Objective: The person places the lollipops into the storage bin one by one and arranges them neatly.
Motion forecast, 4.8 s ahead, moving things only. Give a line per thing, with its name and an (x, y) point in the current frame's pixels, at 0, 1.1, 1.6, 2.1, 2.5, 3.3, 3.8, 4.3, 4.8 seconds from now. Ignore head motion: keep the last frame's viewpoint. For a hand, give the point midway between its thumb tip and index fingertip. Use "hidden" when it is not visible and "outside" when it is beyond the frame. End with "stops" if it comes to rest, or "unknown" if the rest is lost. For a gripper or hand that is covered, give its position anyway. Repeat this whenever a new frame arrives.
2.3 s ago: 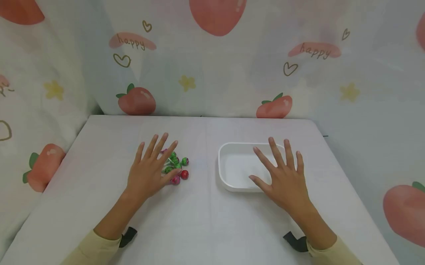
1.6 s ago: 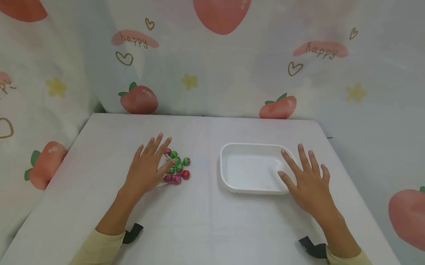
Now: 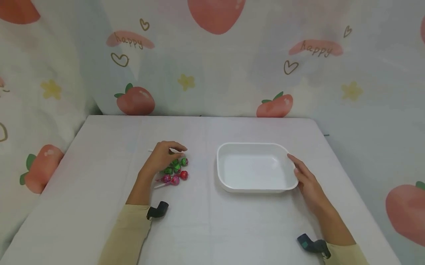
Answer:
green lollipop: (184, 162) (183, 161) (184, 161) (192, 158) (196, 155) (212, 146) (231, 150) (247, 153) (255, 153)
left hand: (192, 152) (193, 161) (194, 162) (201, 160) (206, 158) (222, 148) (240, 152) (256, 155) (264, 156)

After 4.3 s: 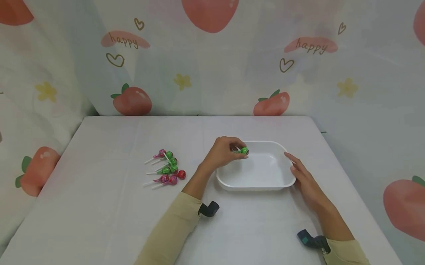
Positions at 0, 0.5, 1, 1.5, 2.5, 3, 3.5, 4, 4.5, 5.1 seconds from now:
green lollipop: (244, 151) (252, 151) (265, 155) (269, 154) (270, 158) (266, 158) stops
left hand: (253, 153) (261, 154) (274, 156) (278, 156) (277, 153) (269, 156) (267, 155) (261, 156) (258, 154) (241, 154)

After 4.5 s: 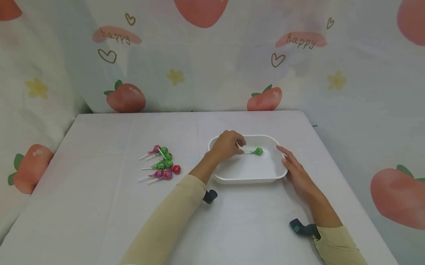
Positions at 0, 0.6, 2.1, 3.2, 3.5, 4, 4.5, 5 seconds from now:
pink lollipop: (156, 149) (156, 149) (156, 149) (156, 148) (157, 149) (154, 146) (152, 138) (166, 134)
left hand: (251, 148) (235, 149) (161, 147) (165, 150) (165, 151) (164, 147) (163, 139) (176, 134)

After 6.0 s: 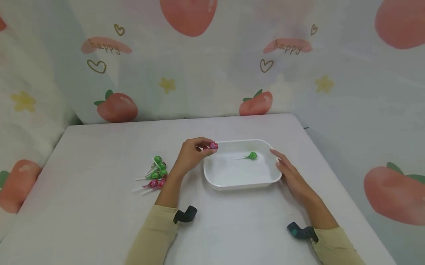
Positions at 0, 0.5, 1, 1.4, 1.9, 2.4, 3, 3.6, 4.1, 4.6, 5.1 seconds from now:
pink lollipop: (213, 146) (232, 149) (245, 152) (257, 156) (259, 161) (256, 162) stops
left hand: (223, 146) (240, 150) (254, 153) (264, 157) (267, 162) (262, 162) (261, 161) (259, 159) (253, 158) (243, 160) (231, 163)

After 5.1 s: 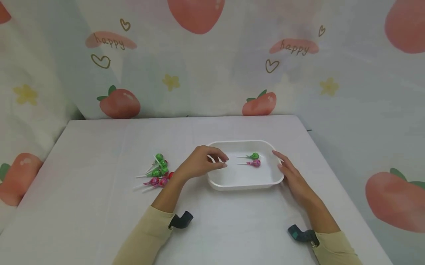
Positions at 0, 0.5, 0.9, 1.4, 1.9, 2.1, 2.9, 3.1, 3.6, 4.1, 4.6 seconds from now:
green lollipop: (159, 157) (159, 157) (159, 157) (159, 157) (159, 157) (159, 157) (159, 156) (158, 156) (158, 152) (169, 149) (182, 150)
left hand: (234, 164) (206, 156) (178, 149) (168, 150) (169, 156) (168, 156) (168, 157) (168, 157) (167, 154) (179, 151) (192, 151)

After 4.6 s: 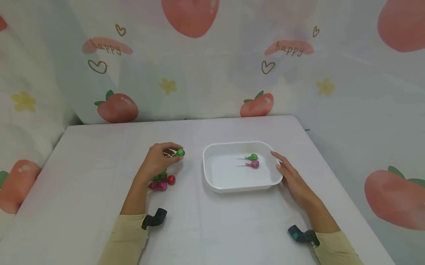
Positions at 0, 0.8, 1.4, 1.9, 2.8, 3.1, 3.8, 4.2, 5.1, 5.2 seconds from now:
green lollipop: (180, 152) (212, 152) (230, 159) (241, 161) (258, 168) stops
left hand: (191, 154) (222, 153) (240, 160) (249, 162) (266, 169) (267, 171) (263, 172) (263, 171) stops

